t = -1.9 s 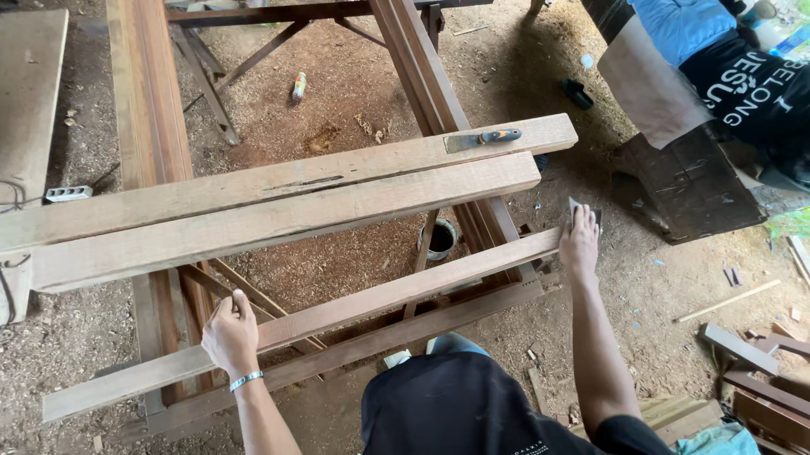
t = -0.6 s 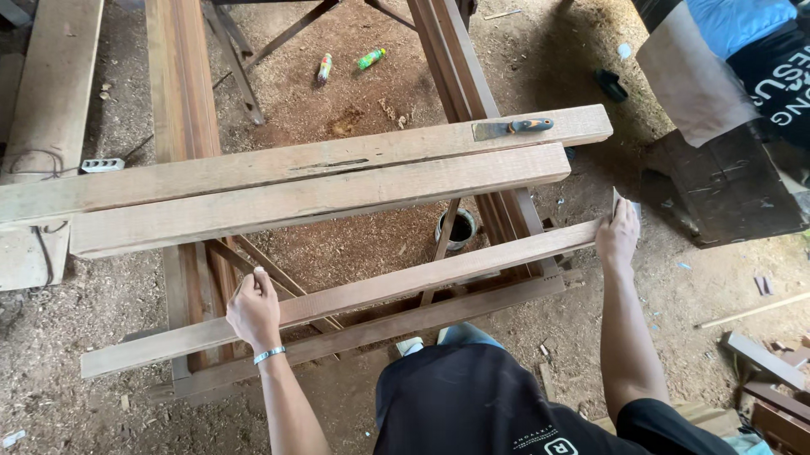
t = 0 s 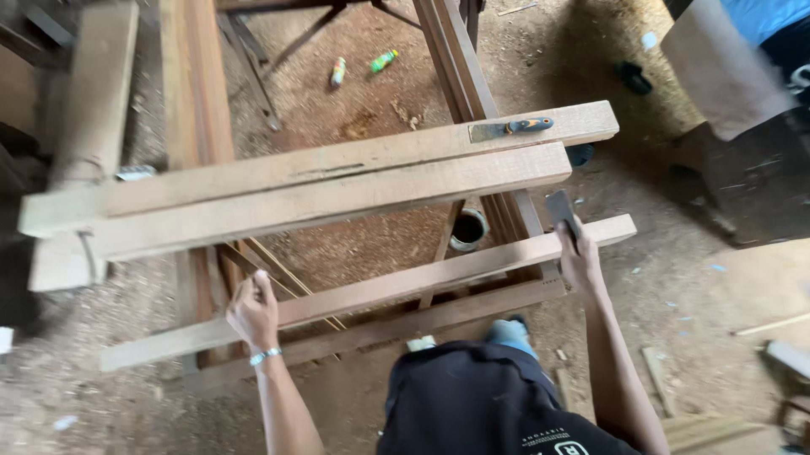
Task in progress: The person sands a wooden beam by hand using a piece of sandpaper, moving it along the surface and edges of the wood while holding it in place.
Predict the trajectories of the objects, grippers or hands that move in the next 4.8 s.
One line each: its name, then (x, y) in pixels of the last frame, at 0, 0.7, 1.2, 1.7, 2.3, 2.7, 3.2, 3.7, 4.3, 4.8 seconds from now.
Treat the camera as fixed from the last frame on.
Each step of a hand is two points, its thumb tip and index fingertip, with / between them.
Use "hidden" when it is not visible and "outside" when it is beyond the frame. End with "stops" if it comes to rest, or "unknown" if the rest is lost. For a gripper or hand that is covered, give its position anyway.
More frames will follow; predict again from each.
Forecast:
dark piece of sandpaper: (561, 215) (560, 259) (594, 244) (594, 237) (598, 245) (595, 239) (588, 240) (585, 239) (567, 241) (533, 241)
long narrow wooden beam: (373, 292) (439, 290) (395, 294) (401, 296) (409, 292) (426, 293) (423, 300) (414, 301) (389, 291) (395, 289)
left hand: (259, 272)/(262, 279) (567, 271)/(574, 251) (618, 265)/(609, 236) (610, 257)/(615, 233) (617, 268)/(618, 246) (620, 256)/(614, 233) (616, 256)/(605, 233) (607, 254)/(604, 234) (591, 255)/(585, 237) (562, 245)/(554, 231)
right hand: (560, 224)/(559, 213) (623, 234)/(615, 224) (577, 236)/(552, 246) (584, 233)/(556, 237) (586, 238)/(558, 241) (588, 246)/(567, 233) (581, 241)/(560, 240) (581, 236)/(553, 240) (595, 227)/(567, 230) (596, 228)/(575, 229)

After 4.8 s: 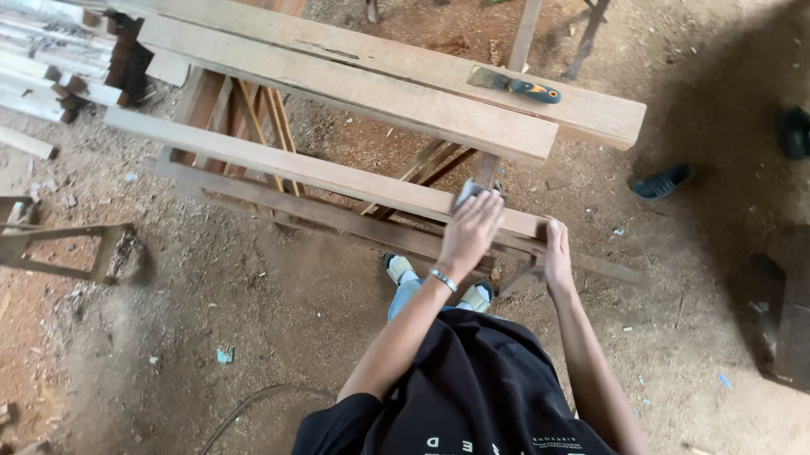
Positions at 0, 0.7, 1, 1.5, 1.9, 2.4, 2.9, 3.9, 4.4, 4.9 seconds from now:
dark piece of sandpaper: (475, 198) (453, 204) (398, 182) (390, 186) (382, 206) (369, 199) (388, 202) (374, 170) (328, 162) (291, 176)
long narrow wooden beam: (332, 177) (360, 178) (354, 182) (360, 189) (345, 200) (341, 196) (350, 198) (379, 181) (379, 189) (335, 197)
left hand: (502, 217)/(502, 200) (465, 228)/(470, 207) (423, 195)/(423, 178) (406, 199)/(409, 183) (396, 225)/(400, 208) (379, 218)/(383, 199) (402, 218)/(404, 200) (402, 178)/(394, 162) (344, 178)/(342, 159) (301, 192)/(302, 174)
right hand: (557, 224)/(544, 219) (563, 230)/(554, 228) (560, 229)/(554, 227) (576, 241)/(565, 234) (570, 225)/(574, 218) (475, 208)/(482, 201) (456, 215)/(473, 210) (465, 212)/(479, 191) (467, 202)/(483, 194) (375, 179)/(398, 195)

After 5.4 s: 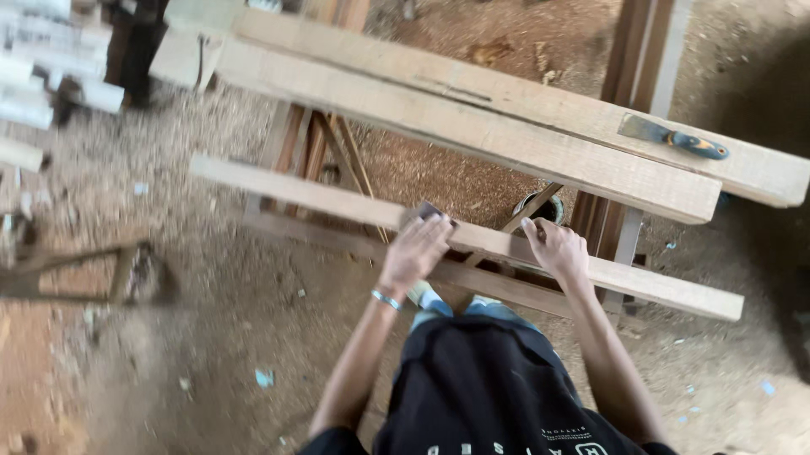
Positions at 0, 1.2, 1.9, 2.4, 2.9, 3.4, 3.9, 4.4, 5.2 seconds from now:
dark piece of sandpaper: (433, 219) (338, 173) (264, 167) (296, 170) (330, 173) (364, 176) (443, 212) (514, 243) (564, 271)
long narrow wooden beam: (458, 235) (440, 208) (416, 202) (423, 203) (430, 207) (468, 224) (486, 231) (529, 250) (533, 262)
left hand: (446, 241)/(451, 224) (354, 188)/(354, 172) (297, 181)/(291, 164) (280, 165)/(272, 151) (280, 157)/(277, 152) (372, 201)/(377, 184) (446, 233)/(452, 214) (520, 266)/(527, 245) (522, 247)/(518, 242)
right hand: (523, 222)/(533, 228) (549, 212)/(543, 219) (516, 196)/(509, 202) (522, 195)/(514, 206) (521, 196)/(515, 206) (529, 200)/(524, 213) (523, 202)/(518, 206) (562, 269)/(569, 260) (557, 282)/(565, 261)

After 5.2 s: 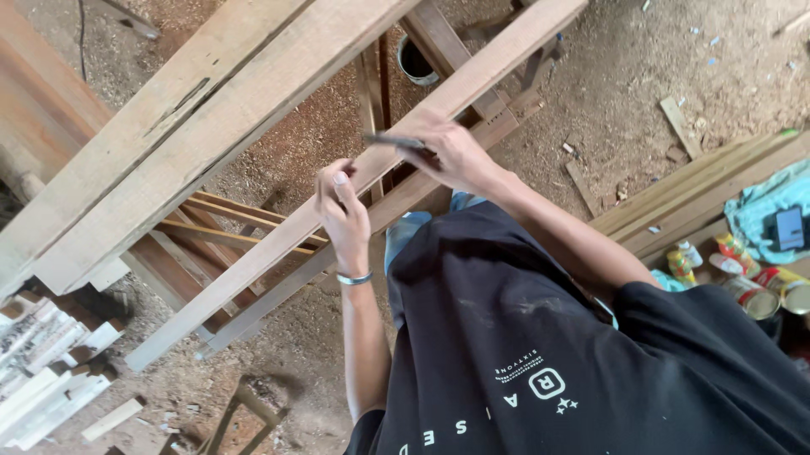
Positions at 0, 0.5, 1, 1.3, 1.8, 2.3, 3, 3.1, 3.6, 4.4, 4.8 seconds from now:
dark piece of sandpaper: (397, 143) (401, 116) (394, 123) (363, 180) (330, 186) (418, 67) (384, 132) (379, 131) (305, 179) (256, 204) (205, 257)
long narrow wooden beam: (373, 164) (365, 176) (347, 185) (315, 208) (348, 189) (349, 180) (315, 193) (313, 190) (312, 190) (284, 182) (265, 222)
left hand: (345, 171)/(349, 163) (378, 188)/(340, 167) (370, 185)/(343, 153) (349, 205)/(321, 171) (344, 220)/(298, 179) (375, 192)/(314, 164) (400, 144)/(362, 121) (384, 145)/(359, 124) (341, 166)/(296, 162) (282, 208)/(257, 192) (232, 252)/(204, 246)
right hand: (403, 157)/(388, 135) (388, 146)/(385, 116) (384, 149)/(379, 127) (363, 203)/(346, 186) (340, 211)/(315, 186) (410, 99)/(403, 67) (399, 114)/(395, 115) (386, 108)/(386, 104) (348, 118)/(347, 109) (325, 100)/(339, 97) (295, 174)/(291, 158)

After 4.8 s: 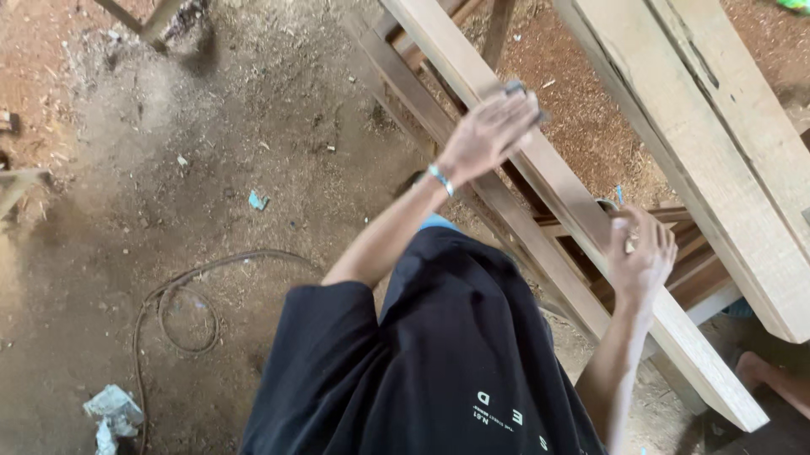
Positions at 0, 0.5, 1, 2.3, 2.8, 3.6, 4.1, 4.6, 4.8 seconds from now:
dark piece of sandpaper: (521, 104) (436, 18) (396, 4) (442, 33) (436, 27) (566, 199) (620, 226) (586, 206) (616, 256)
long narrow wooden beam: (544, 164) (554, 184) (547, 180) (544, 186) (555, 194) (604, 243) (617, 255) (603, 236) (603, 239)
left hand: (525, 135)/(537, 106) (443, 49)/(453, 28) (410, 26)/(414, 2) (440, 60)/(448, 31) (443, 52)/(448, 26) (558, 218)/(573, 195) (610, 253)/(624, 226) (593, 236)/(599, 209) (611, 275)/(625, 250)
right hand: (618, 217)/(629, 210) (565, 209)/(598, 198) (595, 209)/(596, 214) (599, 225)/(596, 231) (600, 226)/(596, 235) (644, 252)/(660, 235) (681, 274)/(679, 267) (669, 267)/(658, 267) (667, 265)/(657, 266)

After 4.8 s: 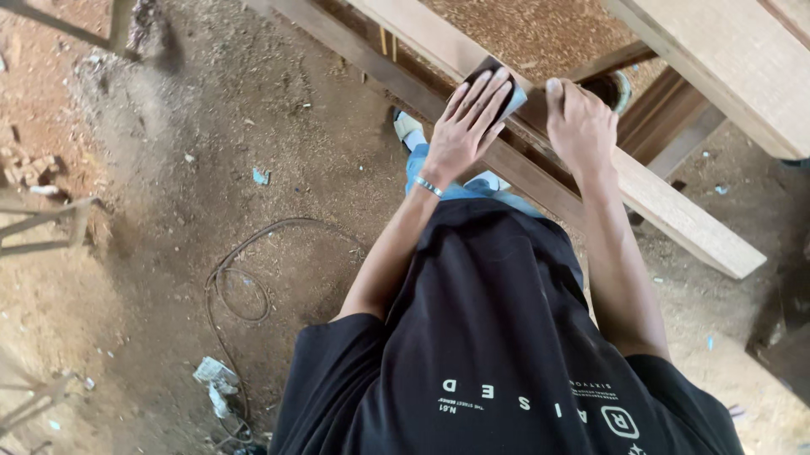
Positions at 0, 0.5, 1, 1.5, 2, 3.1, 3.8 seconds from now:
dark piece of sandpaper: (496, 88) (485, 56) outside (443, 26) (418, 38) outside outside
long narrow wooden beam: (487, 76) (490, 74) (473, 69) (477, 64) (443, 63) outside (402, 6)
left hand: (500, 115)/(501, 77) (498, 87)/(498, 49) (432, 29)/outside (449, 57)/(456, 23) (419, 73)/(425, 34) outside outside
right hand: (555, 82)/(555, 91) (557, 86)/(556, 93) (550, 86)/(548, 92) (554, 86)/(554, 91) (529, 83)/(531, 78) (673, 179)/(675, 177) (609, 50)/(599, 56)

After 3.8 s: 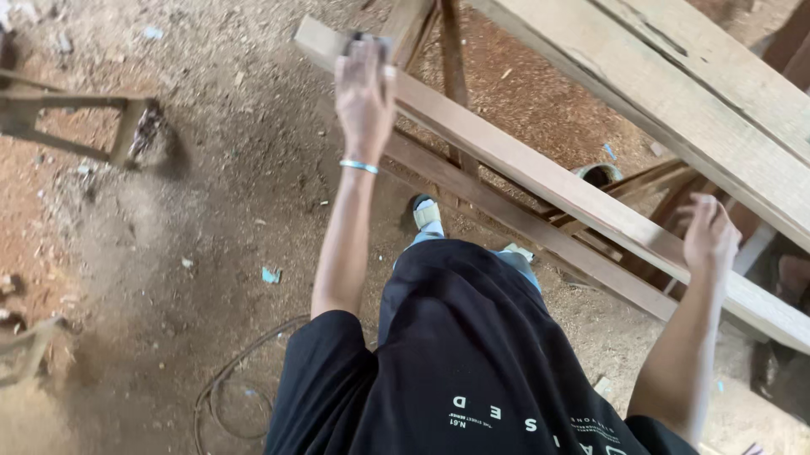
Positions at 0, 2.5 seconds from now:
left hand: (394, 71)/(380, 43) (363, 71)/(353, 67)
right hand: (715, 200)/(698, 200) (721, 215)/(702, 216)

